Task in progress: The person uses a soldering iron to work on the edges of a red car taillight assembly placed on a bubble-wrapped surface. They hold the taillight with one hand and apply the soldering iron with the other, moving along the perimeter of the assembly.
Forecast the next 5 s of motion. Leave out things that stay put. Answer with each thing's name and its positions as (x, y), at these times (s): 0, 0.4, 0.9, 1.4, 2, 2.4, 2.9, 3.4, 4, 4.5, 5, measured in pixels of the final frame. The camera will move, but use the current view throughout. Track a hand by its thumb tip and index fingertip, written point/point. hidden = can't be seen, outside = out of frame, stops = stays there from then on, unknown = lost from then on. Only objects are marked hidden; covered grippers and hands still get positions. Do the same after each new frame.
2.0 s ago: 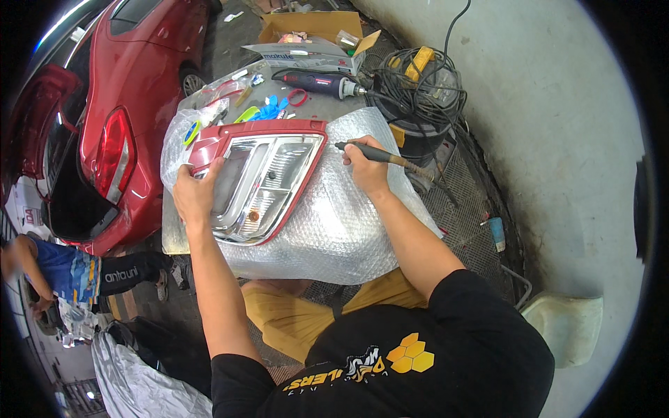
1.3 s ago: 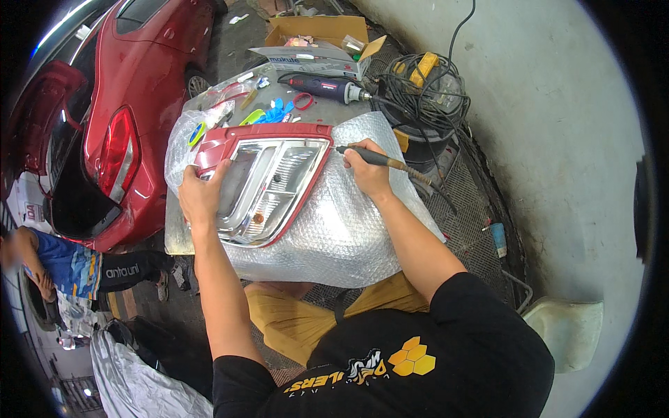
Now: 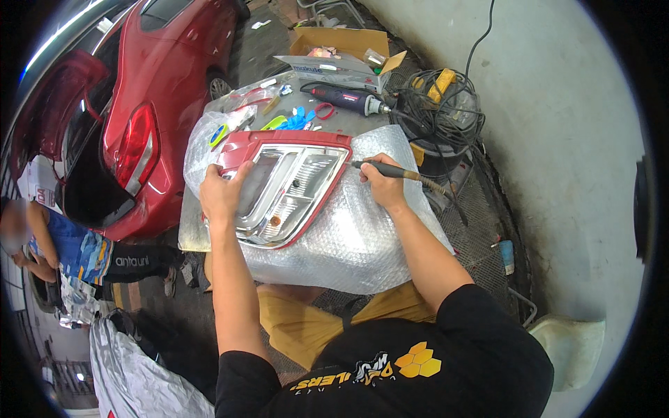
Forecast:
right hand: (363, 166)/(364, 167) (367, 160)/(367, 160) (364, 161)/(365, 162) (370, 154)/(370, 153) (369, 159)/(368, 161) (366, 159)/(365, 161) (371, 153)/(372, 151) (369, 157)/(367, 158) stops

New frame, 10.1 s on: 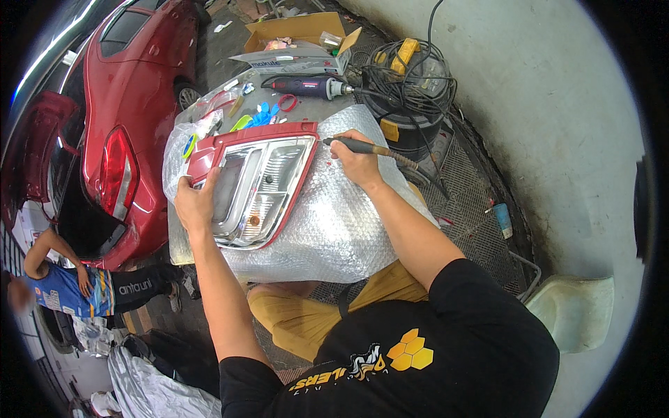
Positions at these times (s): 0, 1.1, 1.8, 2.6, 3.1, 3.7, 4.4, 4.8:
red and chrome taillight assembly: (254, 183) (252, 184) (251, 184) (251, 185) (248, 185) (245, 168) (246, 173) (248, 182)
black corded soldering iron: (359, 146) (355, 150) (357, 148) (355, 149) (354, 150) (376, 133) (368, 129) (364, 143)
left hand: (216, 171)/(191, 180) (216, 170)/(192, 180) (215, 170)/(190, 180) (214, 171)/(190, 181) (212, 171)/(190, 180) (217, 158)/(198, 168) (252, 176)/(209, 164) (262, 189)/(215, 170)
right hand: (333, 144)/(334, 143) (332, 150)/(331, 150) (332, 148)/(331, 150) (330, 149)/(330, 150) (329, 151)/(328, 151) (357, 129)/(354, 125) (356, 127)/(353, 124) (342, 140)/(341, 133)

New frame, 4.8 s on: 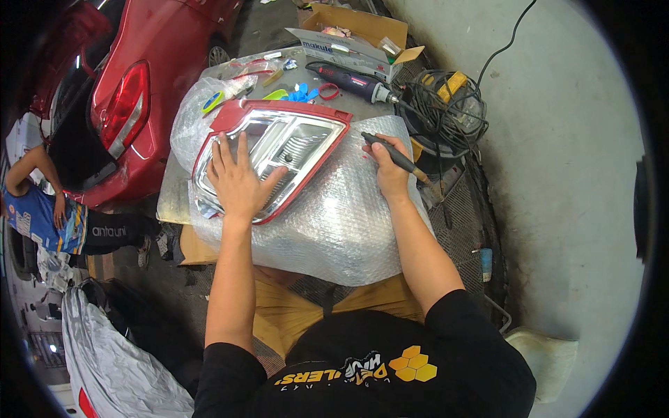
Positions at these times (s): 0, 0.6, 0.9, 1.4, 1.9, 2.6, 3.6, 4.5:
right hand: (376, 145)/(375, 138) (368, 144)/(367, 137) (365, 146)/(365, 140) (364, 146)/(362, 140) (363, 149)/(361, 144) (365, 146)/(364, 141) (360, 153)/(357, 149) (369, 146)/(368, 141)

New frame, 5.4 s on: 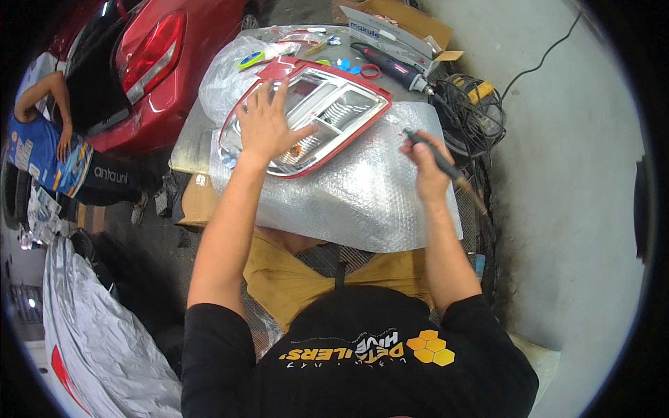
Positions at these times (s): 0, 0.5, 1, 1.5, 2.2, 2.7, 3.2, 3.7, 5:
black corded soldering iron: (435, 156) (395, 176) (386, 175) (378, 179) (371, 182) (367, 187) (365, 189) (368, 187) (389, 174)
right hand: (417, 145)/(416, 132) (374, 164)/(375, 155) (366, 165)/(367, 156) (356, 173)/(358, 164) (350, 180)/(351, 168) (349, 181)/(350, 168) (347, 181)/(348, 169) (351, 177)/(353, 166) (367, 167)/(366, 160)

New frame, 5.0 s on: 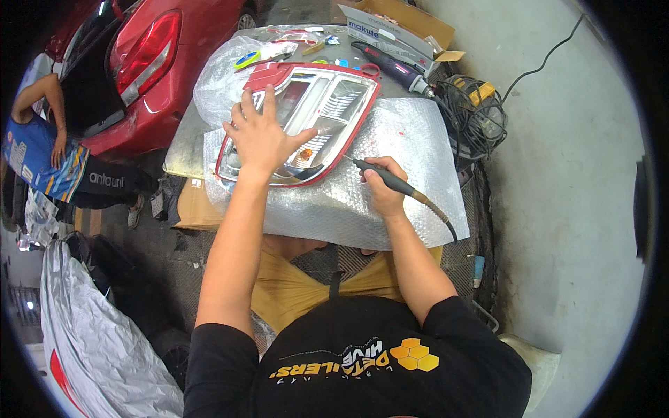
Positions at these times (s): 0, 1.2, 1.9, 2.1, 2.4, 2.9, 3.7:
black corded soldering iron: (389, 179) (380, 185) (378, 188) (374, 193) stops
right hand: (366, 171)/(366, 163) (359, 178)/(359, 168) (356, 182)/(356, 171) (353, 183)/(353, 172) (356, 181)/(356, 171) (351, 187)/(351, 175) (350, 186)/(350, 174)

